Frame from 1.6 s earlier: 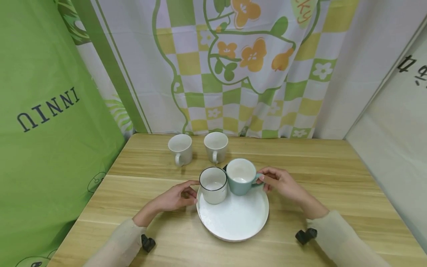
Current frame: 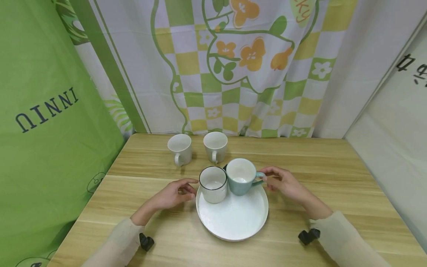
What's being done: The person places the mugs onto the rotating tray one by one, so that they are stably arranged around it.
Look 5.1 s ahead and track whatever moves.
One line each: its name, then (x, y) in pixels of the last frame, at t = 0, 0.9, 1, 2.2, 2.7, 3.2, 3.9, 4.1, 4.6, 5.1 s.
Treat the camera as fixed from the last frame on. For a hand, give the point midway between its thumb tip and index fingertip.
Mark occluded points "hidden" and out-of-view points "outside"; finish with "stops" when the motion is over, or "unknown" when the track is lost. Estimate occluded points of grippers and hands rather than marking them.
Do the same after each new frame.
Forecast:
left hand: (199, 188) (183, 172) (181, 170) (176, 160) (178, 159) (181, 158) (183, 157) stops
right hand: (263, 175) (266, 184) (265, 185) (267, 192) stops

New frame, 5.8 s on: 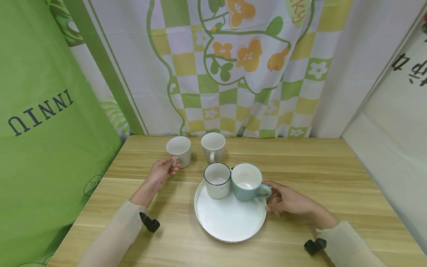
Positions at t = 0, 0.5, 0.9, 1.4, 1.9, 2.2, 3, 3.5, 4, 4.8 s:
wide white mug: (179, 151) (177, 152) (178, 152) (180, 152) (185, 152) (188, 152) (201, 157) (212, 165) (222, 176) (238, 197)
left hand: (181, 159) (178, 161) (178, 162) (178, 163) (182, 164) (183, 165) (193, 172) (201, 181) (208, 192) (222, 213)

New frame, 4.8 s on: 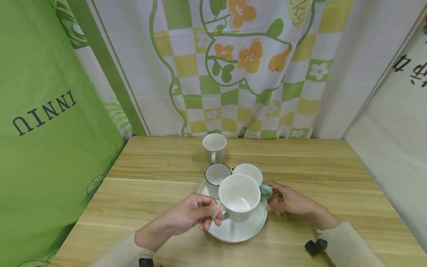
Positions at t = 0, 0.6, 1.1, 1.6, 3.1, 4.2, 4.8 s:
wide white mug: (239, 197) (246, 207) (249, 212) stops
left hand: (222, 213) (228, 221) (233, 226) (235, 226) (234, 228) (233, 231) (221, 221)

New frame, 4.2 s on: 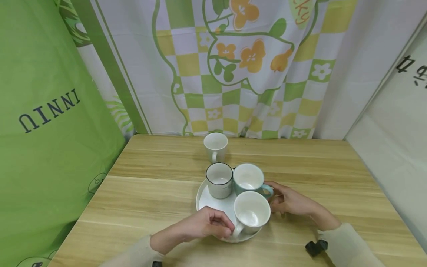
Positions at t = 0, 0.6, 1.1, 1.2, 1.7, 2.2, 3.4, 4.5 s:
left hand: (234, 230) (222, 220) (212, 207) (210, 204) (200, 192) (197, 182) (206, 163) (218, 158)

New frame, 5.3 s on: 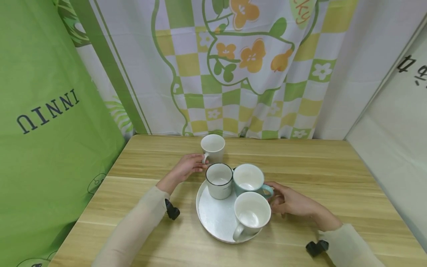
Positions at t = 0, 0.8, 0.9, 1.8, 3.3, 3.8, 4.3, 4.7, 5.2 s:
tapered white mug: (213, 148) (213, 148) (213, 148) (210, 149) (200, 149) (196, 150) (191, 151) (189, 153) (190, 156)
left hand: (209, 157) (213, 156) (213, 156) (209, 156) (197, 158) (192, 160) (186, 161) (183, 164) (183, 169)

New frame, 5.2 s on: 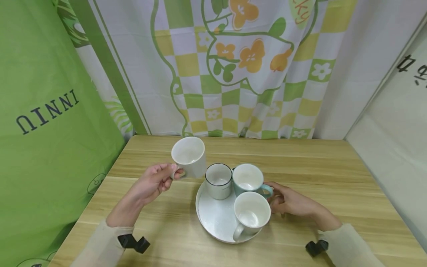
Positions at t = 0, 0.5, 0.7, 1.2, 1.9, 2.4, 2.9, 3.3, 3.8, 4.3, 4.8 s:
tapered white mug: (189, 156) (192, 162) (194, 165) (200, 173) (210, 189) (217, 199) (216, 200) (217, 203) stops
left hand: (182, 169) (183, 175) (184, 178) (188, 186) (195, 200) (202, 210) (202, 211) (203, 212) (203, 213) (201, 212) (200, 207)

